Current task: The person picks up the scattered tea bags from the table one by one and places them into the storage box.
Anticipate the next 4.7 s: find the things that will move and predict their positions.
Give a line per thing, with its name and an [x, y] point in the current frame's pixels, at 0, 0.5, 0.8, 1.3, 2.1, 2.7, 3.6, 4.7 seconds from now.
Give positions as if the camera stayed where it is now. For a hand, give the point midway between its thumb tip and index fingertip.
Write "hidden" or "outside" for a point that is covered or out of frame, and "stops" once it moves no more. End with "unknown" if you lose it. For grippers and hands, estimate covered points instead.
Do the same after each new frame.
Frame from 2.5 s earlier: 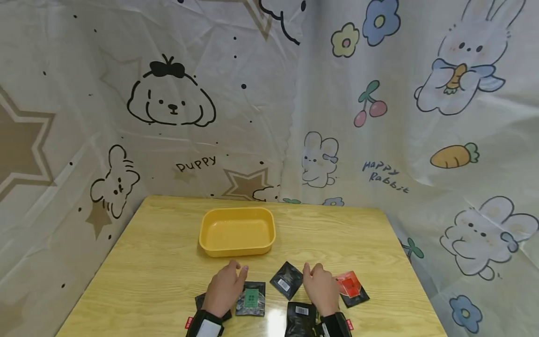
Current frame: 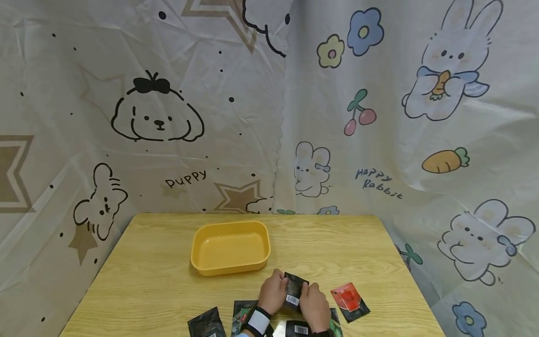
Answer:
black tea bag with barcode: [295, 291] [294, 289] [293, 288] [290, 285] [269, 272] [259, 265] [254, 246] [251, 243]
left hand: [280, 275] [279, 275] [277, 273] [274, 270] [253, 261] [244, 254] [240, 237] [237, 235]
right hand: [299, 284] [300, 279] [298, 277] [295, 274] [275, 261] [265, 253] [260, 234] [257, 233]

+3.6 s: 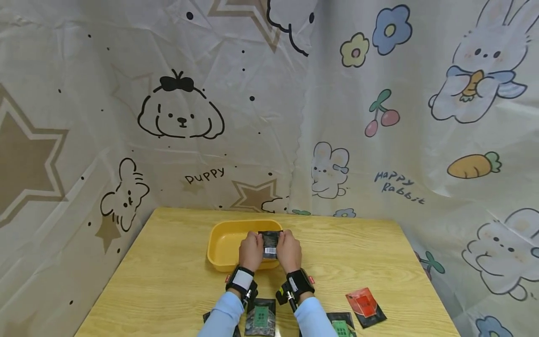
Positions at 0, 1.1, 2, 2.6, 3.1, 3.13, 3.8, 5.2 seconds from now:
left hand: [255, 235] [252, 233] [248, 232] [253, 240] [251, 247] [251, 248] [245, 269] [242, 307]
right hand: [275, 233] [272, 232] [272, 230] [273, 236] [279, 244] [279, 244] [279, 269] [271, 307]

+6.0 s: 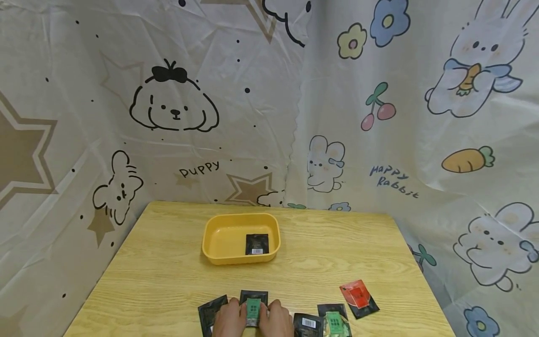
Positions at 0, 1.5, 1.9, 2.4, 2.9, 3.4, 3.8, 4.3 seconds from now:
tea bag with green label: [253, 309] [255, 309] [255, 305] [255, 299] [253, 284] [252, 267] [250, 256] [249, 246]
left hand: [238, 303] [241, 297] [242, 292] [241, 287] [240, 273] [239, 257] [237, 248] [237, 239]
right hand: [260, 302] [260, 296] [261, 291] [261, 286] [260, 273] [258, 257] [256, 247] [255, 237]

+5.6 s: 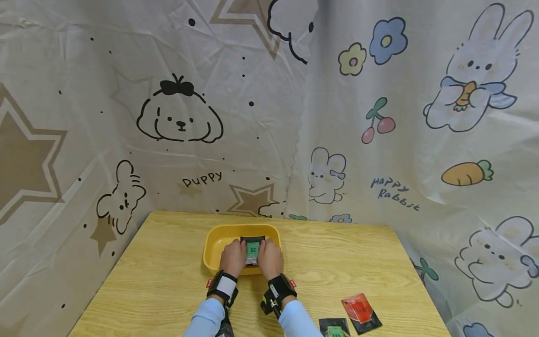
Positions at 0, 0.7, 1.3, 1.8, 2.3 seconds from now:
left hand: [240, 243] [237, 245] [238, 249] [234, 260] [221, 281]
right hand: [257, 241] [258, 239] [257, 242] [255, 253] [251, 275]

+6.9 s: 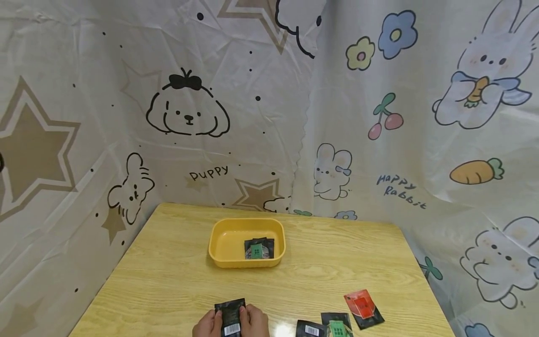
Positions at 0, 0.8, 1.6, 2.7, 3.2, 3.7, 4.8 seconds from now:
black tea bag with barcode: [231, 318] [238, 301] [241, 284] [242, 260] [243, 249] [243, 246] [242, 242]
right hand: [237, 308] [244, 291] [247, 275] [248, 253] [249, 244] [249, 240] [247, 235]

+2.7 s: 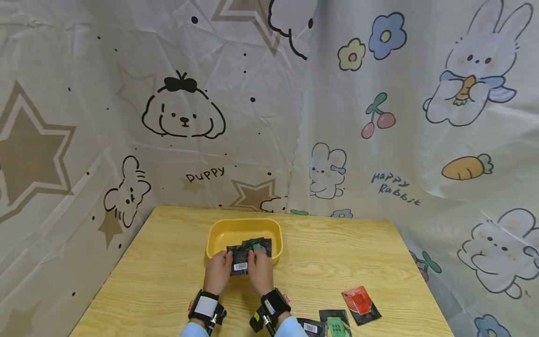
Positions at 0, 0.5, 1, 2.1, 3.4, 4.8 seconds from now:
black tea bag with barcode: [239, 260] [241, 249] [240, 246] [239, 242] [245, 247] [242, 249]
left hand: [227, 254] [227, 244] [227, 240] [227, 236] [235, 241] [254, 269]
right hand: [246, 253] [246, 244] [246, 240] [244, 236] [259, 235] [284, 263]

